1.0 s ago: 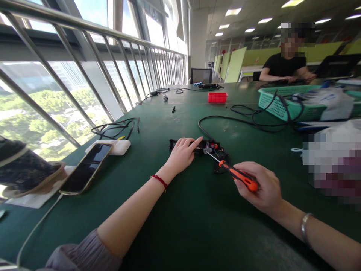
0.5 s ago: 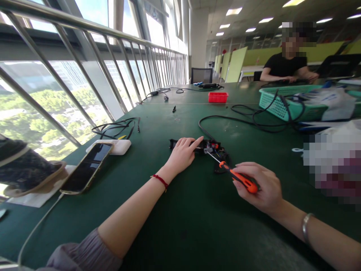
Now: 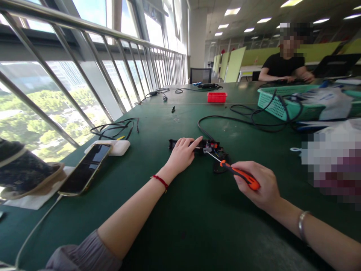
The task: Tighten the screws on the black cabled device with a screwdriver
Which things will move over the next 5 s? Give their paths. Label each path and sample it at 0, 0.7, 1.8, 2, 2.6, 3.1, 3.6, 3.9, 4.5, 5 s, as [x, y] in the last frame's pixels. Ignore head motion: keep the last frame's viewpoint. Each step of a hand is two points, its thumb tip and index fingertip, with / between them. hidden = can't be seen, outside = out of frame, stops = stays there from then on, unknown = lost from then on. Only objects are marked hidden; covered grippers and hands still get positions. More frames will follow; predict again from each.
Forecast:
orange and black screwdriver: [234, 169] [240, 158] [242, 160] [243, 154] [239, 157] [238, 157] [237, 158] [235, 163] stops
left hand: [192, 151]/[201, 138] [195, 151]/[201, 138] [194, 153]/[200, 137] [194, 153]/[196, 141] stops
right hand: [235, 175]/[233, 171] [245, 165]/[246, 160] [255, 162]/[255, 173] [256, 163]/[258, 159] [249, 164]/[252, 167] [252, 163]/[251, 164] [248, 165]/[249, 169] [247, 166]/[249, 184] [245, 168]/[248, 181] [243, 170]/[246, 180]

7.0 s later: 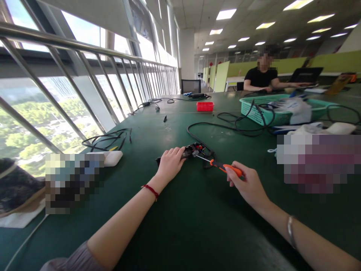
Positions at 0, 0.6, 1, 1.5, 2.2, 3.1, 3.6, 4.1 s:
right hand: [226, 169]/[230, 179] [225, 168]/[229, 177] [227, 166]/[235, 185] [232, 163]/[239, 179] [231, 162]/[237, 178] [232, 163]/[235, 175] stops

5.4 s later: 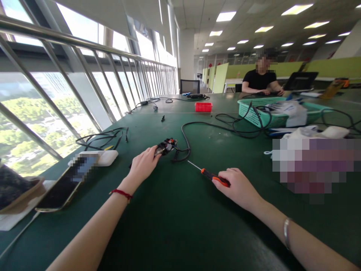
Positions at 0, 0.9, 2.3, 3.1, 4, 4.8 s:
orange and black screwdriver: [210, 175] [210, 177] [224, 160] [224, 158] [223, 158] [219, 161]
black cabled device: [158, 151] [123, 151] [200, 159] [200, 158] [200, 159] [197, 156]
left hand: [159, 154]/[157, 147] [124, 154]/[123, 147] [141, 153]/[146, 153] [201, 181]/[203, 181] [205, 158]/[205, 159] [184, 165]/[195, 156]
right hand: [213, 181]/[220, 189] [212, 182]/[219, 190] [226, 169]/[221, 158] [227, 166]/[222, 157] [226, 166]/[220, 156] [221, 169]/[217, 160]

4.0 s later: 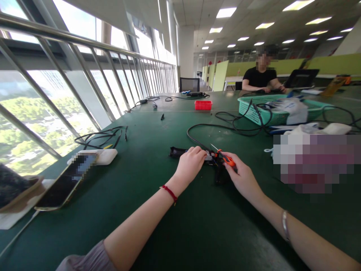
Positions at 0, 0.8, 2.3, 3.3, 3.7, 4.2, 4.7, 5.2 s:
orange and black screwdriver: [223, 156] [219, 159] [220, 156] [227, 162] [226, 162] [225, 168] stops
black cabled device: [200, 157] [197, 154] [196, 154] [191, 155] stops
left hand: [205, 156]/[205, 157] [184, 163]/[195, 153] [203, 160]/[206, 160] [189, 158]/[190, 149] [190, 159]/[191, 149] [190, 160]/[191, 150] [191, 162]/[192, 151] [188, 161]/[192, 151]
right hand: [226, 164]/[220, 154] [221, 167]/[217, 158] [222, 162]/[221, 156] [232, 168]/[232, 160] [230, 169]/[230, 160] [232, 173]/[229, 164] [232, 176]/[235, 165] [232, 177]/[236, 164]

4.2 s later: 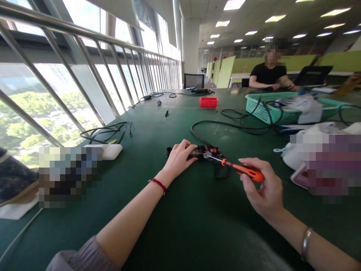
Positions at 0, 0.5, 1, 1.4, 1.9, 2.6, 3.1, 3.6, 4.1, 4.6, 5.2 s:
right hand: [243, 173]/[240, 163] [243, 175]/[247, 164] [243, 176]/[248, 163] [239, 177]/[243, 166] [241, 176]/[246, 164] [238, 175]/[242, 167] [239, 174]/[243, 166] [237, 174]/[239, 168] [237, 175]/[241, 167] [237, 175]/[243, 165] [240, 174]/[249, 161]

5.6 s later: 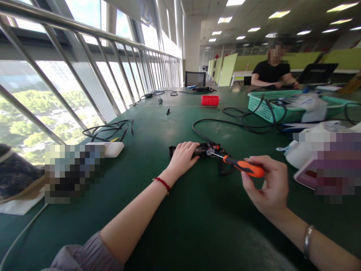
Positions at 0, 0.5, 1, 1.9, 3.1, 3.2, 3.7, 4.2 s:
right hand: [241, 173]/[251, 160] [242, 173]/[251, 160] [240, 174]/[253, 159] [241, 174]/[251, 161] [239, 175]/[248, 162] [240, 174]/[250, 161] [240, 174]/[249, 161] [238, 174]/[243, 166]

